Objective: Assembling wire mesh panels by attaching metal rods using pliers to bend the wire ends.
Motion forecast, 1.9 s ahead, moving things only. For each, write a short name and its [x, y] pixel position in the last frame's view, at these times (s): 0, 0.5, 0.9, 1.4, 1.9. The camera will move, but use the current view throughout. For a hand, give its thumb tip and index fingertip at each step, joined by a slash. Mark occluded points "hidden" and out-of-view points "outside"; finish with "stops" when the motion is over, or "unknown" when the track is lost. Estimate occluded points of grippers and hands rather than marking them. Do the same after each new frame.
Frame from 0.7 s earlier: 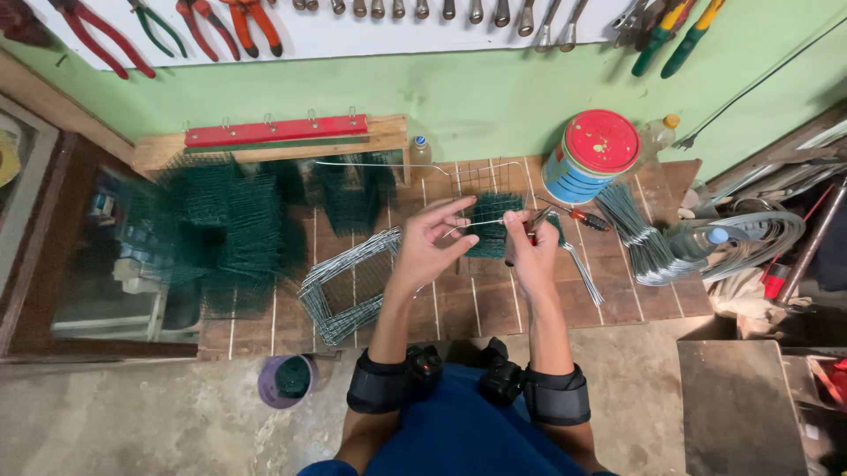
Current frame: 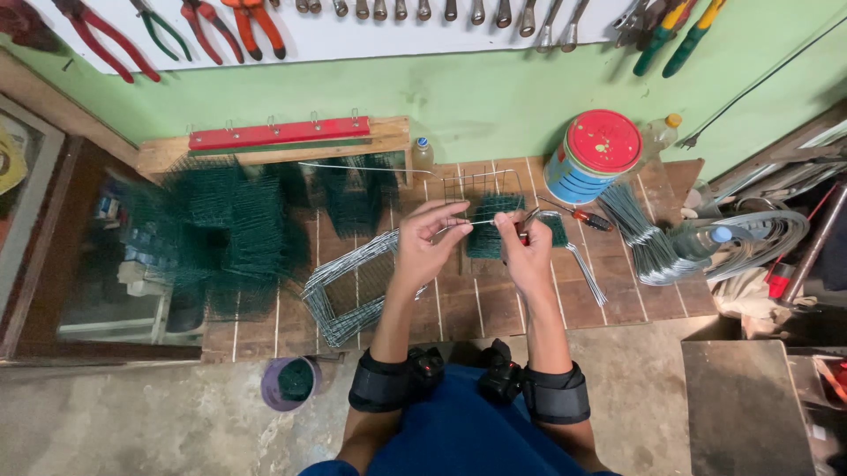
wire mesh panel with bent metal rod: [476, 193] [470, 192] [466, 199] [514, 161] [474, 182]
red-handled pliers: [525, 227] [518, 226] [516, 229] [556, 211] [519, 225]
left hand: [468, 228]/[467, 204] [459, 229]/[459, 203] [457, 227]/[458, 209] [475, 240]/[456, 181] [474, 225]/[477, 192]
right hand: [500, 217]/[500, 228] [495, 219]/[491, 231] [492, 221]/[491, 234] [531, 199]/[528, 210] [501, 214]/[495, 226]

